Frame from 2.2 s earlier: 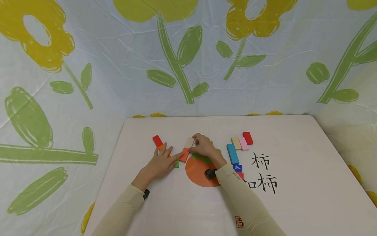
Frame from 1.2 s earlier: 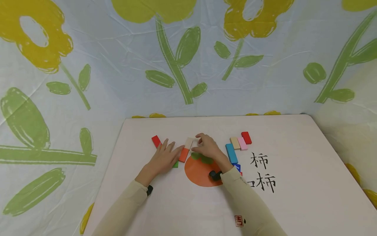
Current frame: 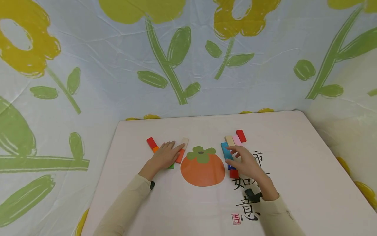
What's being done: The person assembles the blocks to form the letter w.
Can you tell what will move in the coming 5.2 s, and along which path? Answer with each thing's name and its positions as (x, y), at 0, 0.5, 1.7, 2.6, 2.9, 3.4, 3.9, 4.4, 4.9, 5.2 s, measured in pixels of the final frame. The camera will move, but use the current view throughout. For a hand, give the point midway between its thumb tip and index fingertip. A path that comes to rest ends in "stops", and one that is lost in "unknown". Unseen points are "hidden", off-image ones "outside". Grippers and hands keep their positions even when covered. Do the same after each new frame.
small red cube: (234, 174) (234, 174) (233, 174) (219, 157) (213, 152) (202, 141) (193, 135) (192, 136) stops
right hand: (228, 156) (238, 172) (238, 176) (223, 160) (217, 154) (206, 142) (197, 136) (195, 137) stops

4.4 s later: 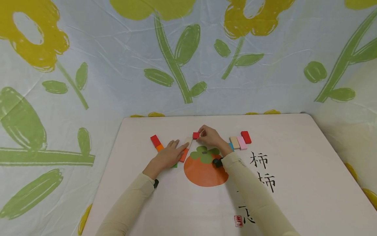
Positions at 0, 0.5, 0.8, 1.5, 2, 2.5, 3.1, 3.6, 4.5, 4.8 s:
right hand: (199, 137) (199, 137) (198, 138) (199, 138) (201, 134) (214, 137) (236, 144) (244, 142) stops

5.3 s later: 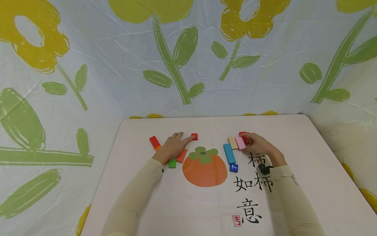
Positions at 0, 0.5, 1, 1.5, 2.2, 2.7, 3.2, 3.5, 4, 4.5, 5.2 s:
pink rectangular block: (240, 143) (238, 142) (228, 140) (212, 140) (203, 143) stops
left hand: (190, 142) (190, 142) (190, 142) (191, 142) (190, 142) (191, 142) (191, 142) (193, 141) (199, 148) stops
right hand: (242, 144) (240, 142) (229, 141) (213, 140) (204, 144) (204, 145) (204, 145) (206, 144) (223, 139) (242, 138) (246, 138)

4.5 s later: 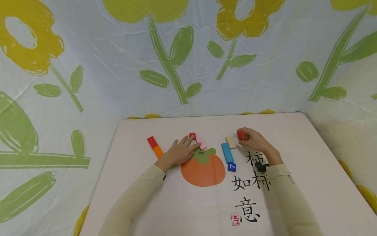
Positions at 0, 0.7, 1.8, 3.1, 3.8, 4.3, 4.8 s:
red rectangular block: (242, 136) (241, 137) (226, 144) (207, 154) stops
right hand: (240, 137) (244, 137) (228, 145) (208, 155) (209, 154) (209, 154) (218, 154)

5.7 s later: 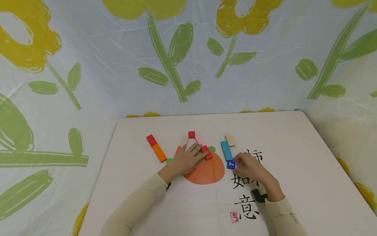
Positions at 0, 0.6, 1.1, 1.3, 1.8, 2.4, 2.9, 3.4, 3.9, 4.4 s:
dark blue cube with number 7: (231, 165) (230, 165) (221, 161) (218, 161) stops
left hand: (204, 158) (203, 158) (204, 158) (204, 158) (204, 158) (204, 159) (205, 158) (211, 166) (214, 169) (214, 169)
right hand: (235, 167) (234, 167) (225, 163) (222, 163) (220, 162) (220, 162) (220, 162) (224, 158) (230, 151) (229, 151)

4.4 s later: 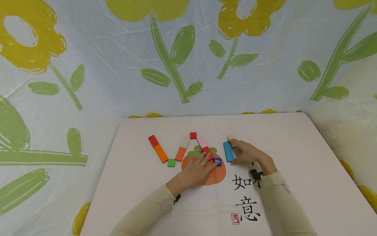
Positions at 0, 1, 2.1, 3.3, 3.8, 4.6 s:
left hand: (215, 170) (215, 170) (215, 170) (221, 157) (223, 158) unknown
right hand: (230, 152) (229, 152) (229, 153) (239, 140) stops

